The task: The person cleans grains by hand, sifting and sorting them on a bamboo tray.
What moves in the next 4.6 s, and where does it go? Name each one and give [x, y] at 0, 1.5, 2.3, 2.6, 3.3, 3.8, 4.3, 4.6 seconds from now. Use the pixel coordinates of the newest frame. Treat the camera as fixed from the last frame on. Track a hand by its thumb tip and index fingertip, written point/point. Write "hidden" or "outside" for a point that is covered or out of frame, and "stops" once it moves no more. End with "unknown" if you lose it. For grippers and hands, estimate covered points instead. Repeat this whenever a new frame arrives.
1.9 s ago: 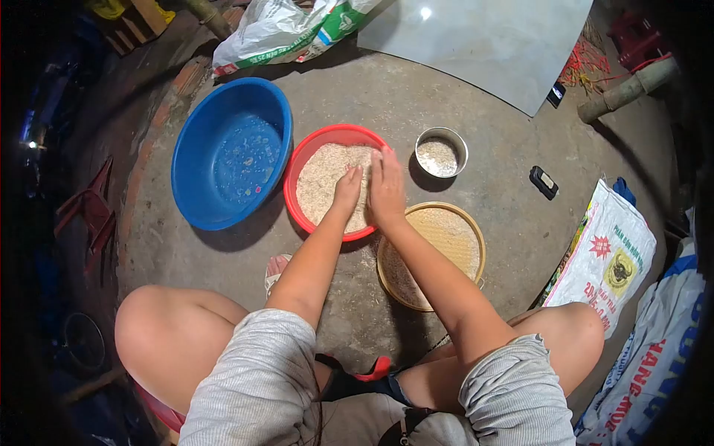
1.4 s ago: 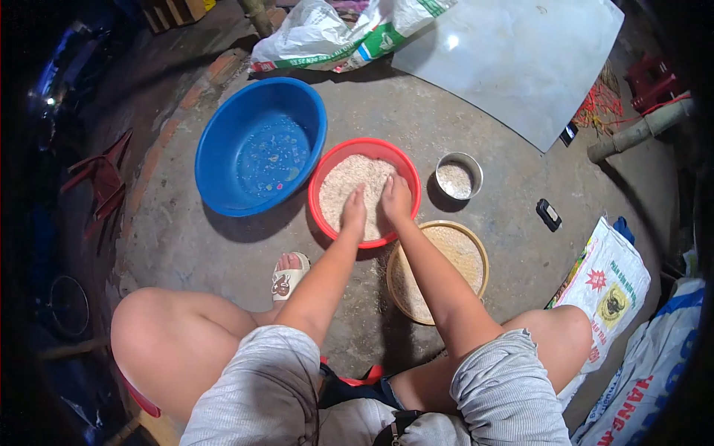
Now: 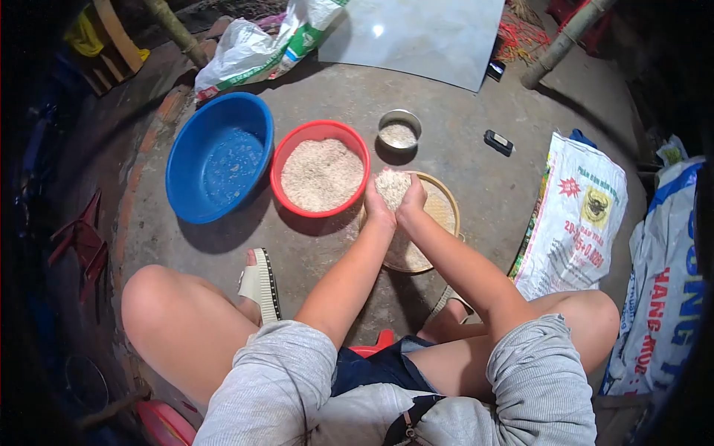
round bamboo tray: [413, 223] [388, 223] [417, 219] [403, 223] [398, 216] [392, 209] [437, 228] [430, 222]
left hand: [371, 176]/[385, 167] [333, 208]/[332, 215] [358, 209]/[362, 218] [347, 214]/[349, 224] [339, 207]/[345, 214] [329, 201]/[337, 210] [388, 225]/[386, 226] [357, 212]/[355, 207]
right hand: [412, 173]/[399, 171] [433, 207]/[439, 211] [460, 196]/[464, 203] [445, 199]/[449, 202] [442, 191]/[445, 197] [436, 185]/[441, 188] [472, 206]/[476, 207] [456, 201]/[460, 194]

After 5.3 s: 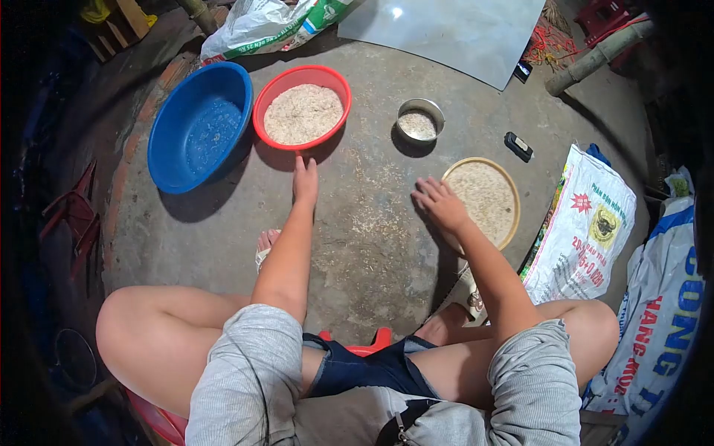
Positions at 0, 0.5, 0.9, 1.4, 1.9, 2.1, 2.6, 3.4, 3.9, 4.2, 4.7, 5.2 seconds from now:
right hand: [431, 207]/[416, 190] [409, 197]/[417, 176] [407, 198]/[416, 178] [390, 174]/[397, 151] [404, 177]/[411, 155] [417, 170]/[429, 153] [417, 169]/[428, 152] [417, 170]/[431, 152] [416, 170]/[430, 152] [415, 170]/[430, 152] [413, 167]/[429, 149] [409, 130]/[425, 111]

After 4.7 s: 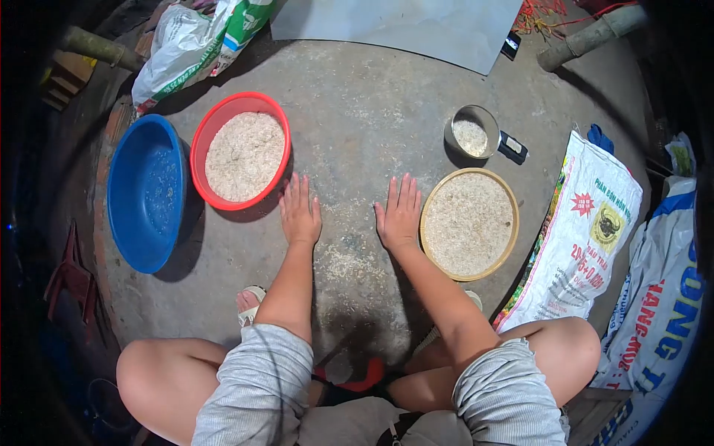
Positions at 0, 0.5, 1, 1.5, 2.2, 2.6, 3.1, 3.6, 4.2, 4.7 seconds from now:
right hand: [381, 204]/[397, 179] [370, 156]/[388, 129] [362, 167]/[371, 140] [408, 140]/[430, 118] [405, 138]/[431, 118] [404, 140]/[427, 118] [400, 141]/[426, 118] [373, 164]/[393, 132] [368, 165]/[378, 138] [338, 267]/[337, 237]

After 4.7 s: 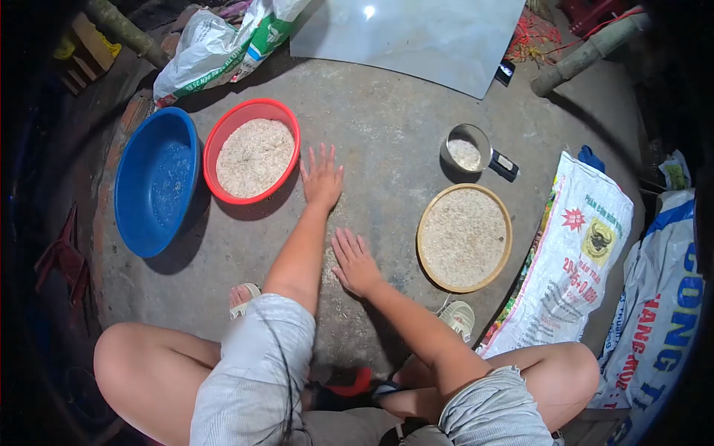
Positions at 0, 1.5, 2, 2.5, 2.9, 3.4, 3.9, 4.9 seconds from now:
left hand: [340, 169]/[332, 146] [324, 257]/[313, 233] [324, 252]/[316, 226] [287, 246]/[267, 227] unknown
right hand: [334, 267]/[336, 238] [390, 275]/[390, 252] [390, 275]/[391, 253] [345, 268]/[354, 243] [327, 293]/[325, 272] [337, 288]/[331, 284] [295, 242]/[293, 235] [341, 295]/[327, 284]

